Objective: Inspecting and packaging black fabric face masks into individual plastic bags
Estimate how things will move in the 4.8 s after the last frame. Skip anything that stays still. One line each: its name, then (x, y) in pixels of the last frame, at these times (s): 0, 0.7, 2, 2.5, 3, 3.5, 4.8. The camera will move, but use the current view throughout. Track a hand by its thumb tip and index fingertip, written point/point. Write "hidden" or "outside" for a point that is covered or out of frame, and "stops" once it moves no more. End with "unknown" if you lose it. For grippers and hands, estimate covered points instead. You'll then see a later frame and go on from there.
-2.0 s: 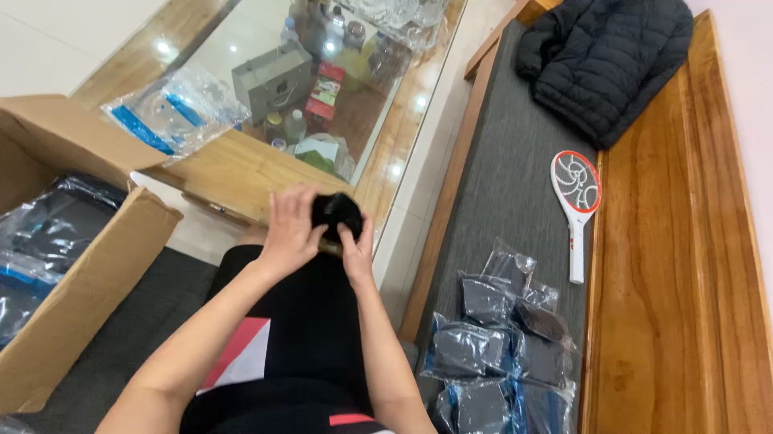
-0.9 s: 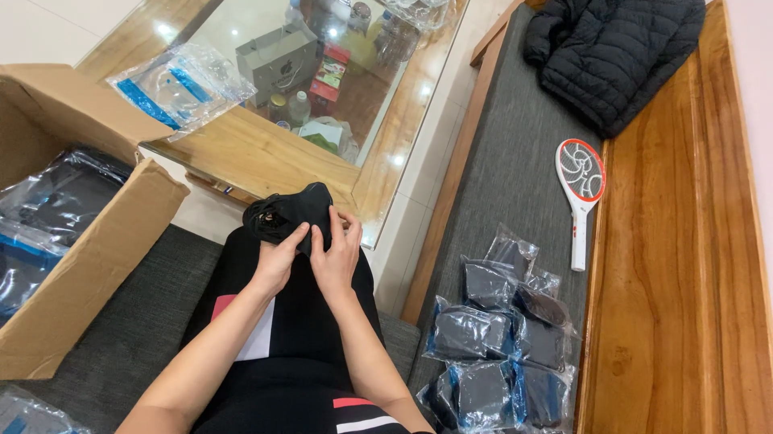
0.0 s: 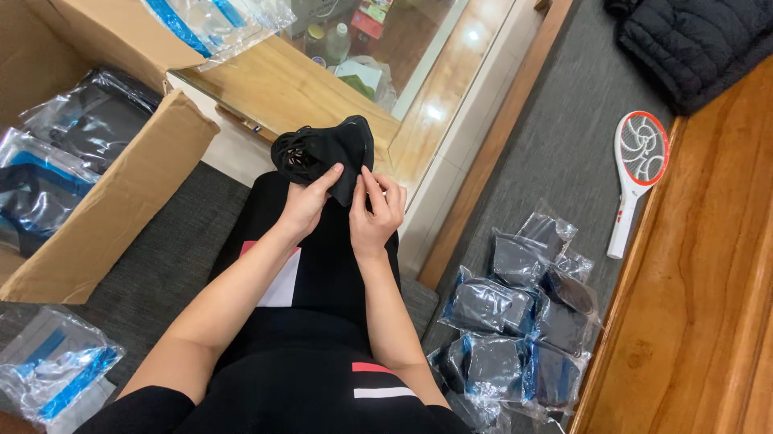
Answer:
stack of black face masks: (325, 156) (327, 158) (308, 165) (308, 170) (311, 169) (318, 179) (299, 176)
left hand: (344, 165)/(334, 149) (345, 169)/(336, 150) (327, 179)/(313, 159) (323, 180)/(309, 157) (325, 179)/(313, 160) (333, 186)/(321, 162) (327, 184)/(312, 162)
right hand: (363, 176)/(364, 167) (358, 175)/(373, 160) (407, 171)/(424, 168) (393, 173)/(408, 160) (399, 175)/(411, 163) (345, 169)/(360, 141) (358, 180)/(361, 174)

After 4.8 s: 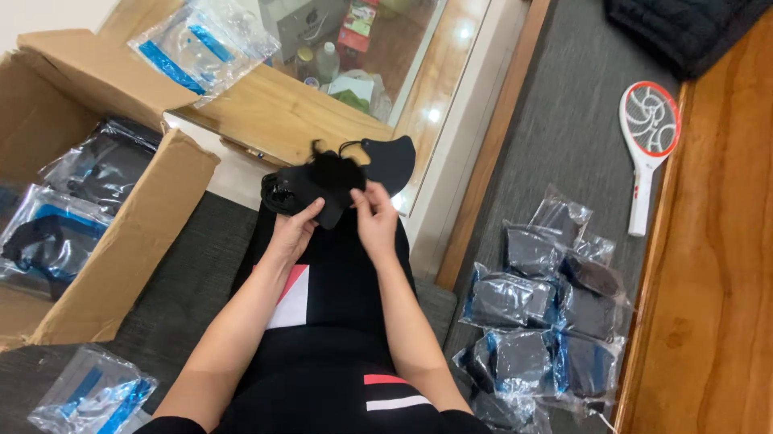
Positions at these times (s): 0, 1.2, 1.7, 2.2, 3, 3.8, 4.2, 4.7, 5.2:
stack of black face masks: (297, 194) (305, 188) (314, 192) (310, 188) (301, 192) (304, 187) (305, 187) (307, 187) (312, 191)
black fabric face mask: (337, 175) (385, 162) (386, 164) (386, 164) (386, 164) hidden hidden hidden hidden
black fabric face mask: hidden hidden hidden hidden (316, 183) (384, 160) stops
right hand: (354, 190)/(356, 184) (396, 182)/(408, 168) (336, 198)/(354, 167) (335, 200)/(348, 172) (340, 198)/(340, 192) (401, 173)/(405, 171) (402, 174)/(408, 168) (364, 180)/(373, 169) (337, 197)/(353, 167)

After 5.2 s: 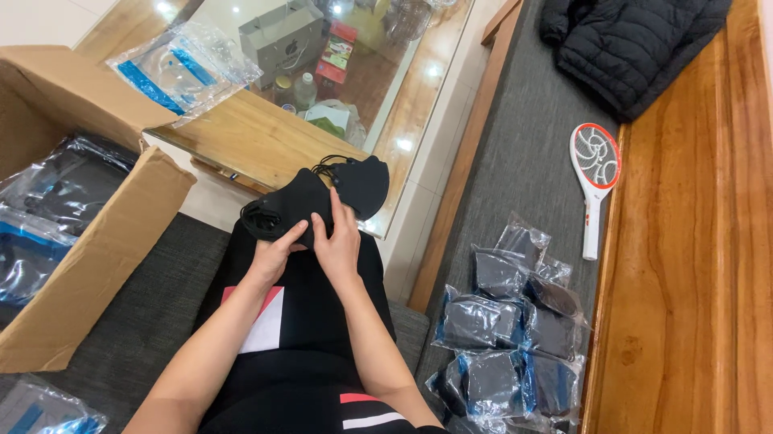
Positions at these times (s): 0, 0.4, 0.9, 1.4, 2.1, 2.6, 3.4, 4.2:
right hand: (315, 216)/(332, 188) (315, 217)/(328, 194) (314, 214)/(316, 203) (316, 216)/(320, 192) (320, 220)/(327, 204) (324, 209)/(327, 195) (326, 191)/(322, 189) (318, 202)/(326, 189)

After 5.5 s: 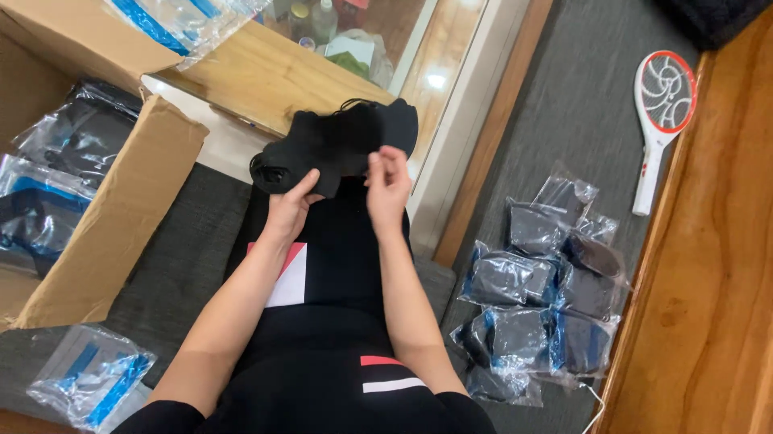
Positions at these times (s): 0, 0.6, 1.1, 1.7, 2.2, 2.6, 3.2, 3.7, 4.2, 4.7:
stack of black face masks: (294, 164) (304, 164) (308, 164) (317, 178) (305, 173) (304, 169) (296, 159) (302, 166) (311, 170) (318, 180)
black fabric face mask: (351, 139) (386, 133) (381, 134) (381, 134) (381, 134) (381, 134) hidden hidden hidden hidden
black fabric face mask: hidden hidden hidden hidden hidden (309, 161) (382, 130) stops
left hand: (316, 171)/(306, 157) (326, 176)/(313, 161) (325, 174)/(316, 160) (343, 188)/(333, 180) (335, 181)/(327, 175) (331, 179)/(321, 171) (313, 170)/(304, 159) (319, 178)/(310, 163) (327, 180)/(318, 164) (340, 182)/(330, 174)
right hand: (375, 157)/(379, 151) (401, 156)/(411, 152) (329, 173)/(346, 142) (345, 162)/(348, 146) (338, 168)/(340, 164) (339, 171)/(340, 165) (393, 150)/(398, 148) (393, 155)/(410, 142) (350, 162)/(360, 144) (346, 168)/(354, 136)

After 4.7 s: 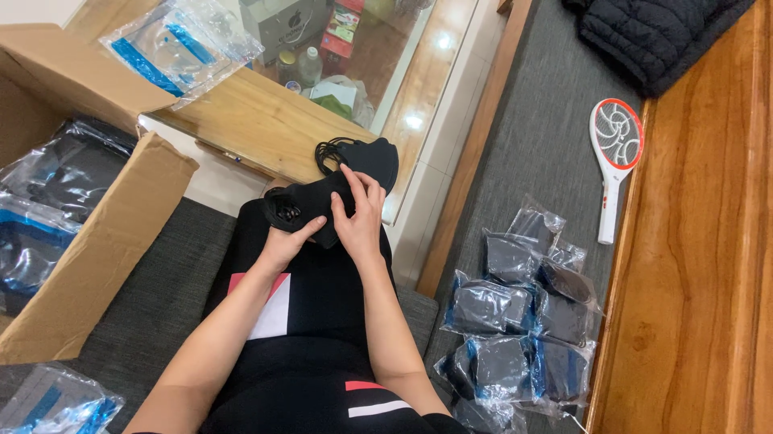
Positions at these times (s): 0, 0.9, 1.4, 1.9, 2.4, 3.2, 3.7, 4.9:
stack of black face masks: (307, 207) (293, 200) (290, 203) (286, 190) (294, 197) (307, 206) (305, 211) (288, 196)
black fabric face mask: hidden hidden (312, 184) (370, 166) stops
left hand: (328, 209)/(318, 202) (315, 207)/(307, 202) (319, 208)/(308, 197) (304, 201)/(296, 191) (310, 205)/(301, 193) (327, 216)/(317, 199) (326, 212)/(318, 206) (314, 212)/(302, 194)
right hand: (334, 196)/(342, 166) (323, 203)/(323, 196) (336, 197)/(334, 194) (380, 185)/(392, 178) (382, 183)/(396, 172) (333, 196)/(342, 164) (331, 190)/(333, 187) (322, 204)/(319, 197)

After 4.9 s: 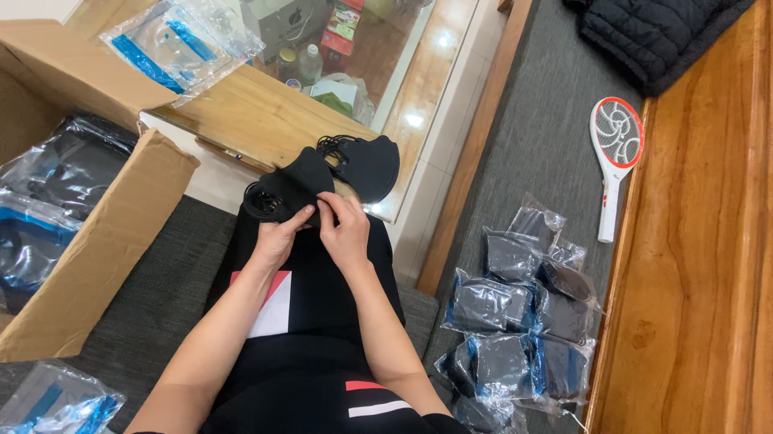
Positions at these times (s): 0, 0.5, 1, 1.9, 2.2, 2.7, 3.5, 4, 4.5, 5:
stack of black face masks: (287, 193) (279, 185) (286, 189) (305, 203) (306, 206) (300, 206) (289, 197) (290, 200) (290, 191) (291, 192)
black fabric face mask: (302, 184) (371, 161) (372, 163) (376, 162) (376, 162) (376, 162) (376, 162) (376, 162) hidden hidden
black fabric face mask: hidden hidden hidden hidden hidden hidden (302, 188) (316, 183) (372, 162) (370, 163)
left hand: (313, 209)/(302, 191) (298, 198)/(288, 183) (303, 203)/(290, 185) (327, 213)/(313, 191) (330, 215)/(317, 195) (326, 212)/(313, 194) (310, 207)/(298, 188) (312, 208)/(300, 189) (304, 203)/(293, 185) (308, 204)/(294, 184)
right hand: (322, 201)/(318, 194) (378, 182)/(381, 181) (383, 183)/(396, 176) (340, 190)/(347, 166) (339, 189)/(341, 182) (333, 193)/(332, 188) (319, 202)/(318, 196) (341, 193)/(343, 186) (381, 178)/(393, 171) (377, 182)/(392, 169)

